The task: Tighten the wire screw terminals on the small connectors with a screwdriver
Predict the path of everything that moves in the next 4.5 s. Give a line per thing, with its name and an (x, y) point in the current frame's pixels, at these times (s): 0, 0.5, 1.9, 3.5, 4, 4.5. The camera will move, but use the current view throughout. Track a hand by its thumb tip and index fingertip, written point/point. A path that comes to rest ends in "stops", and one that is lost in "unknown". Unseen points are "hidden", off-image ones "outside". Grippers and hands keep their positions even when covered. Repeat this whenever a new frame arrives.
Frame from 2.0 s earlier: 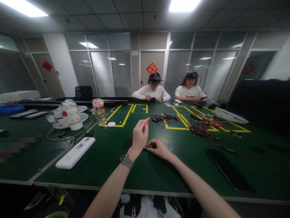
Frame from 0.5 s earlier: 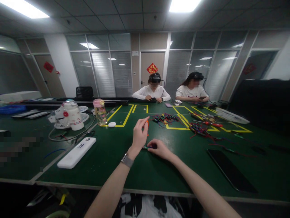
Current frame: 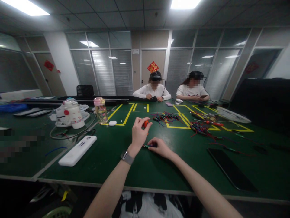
right hand: (149, 148)/(148, 146) (150, 148)/(148, 146) (210, 145)/(222, 145) unknown

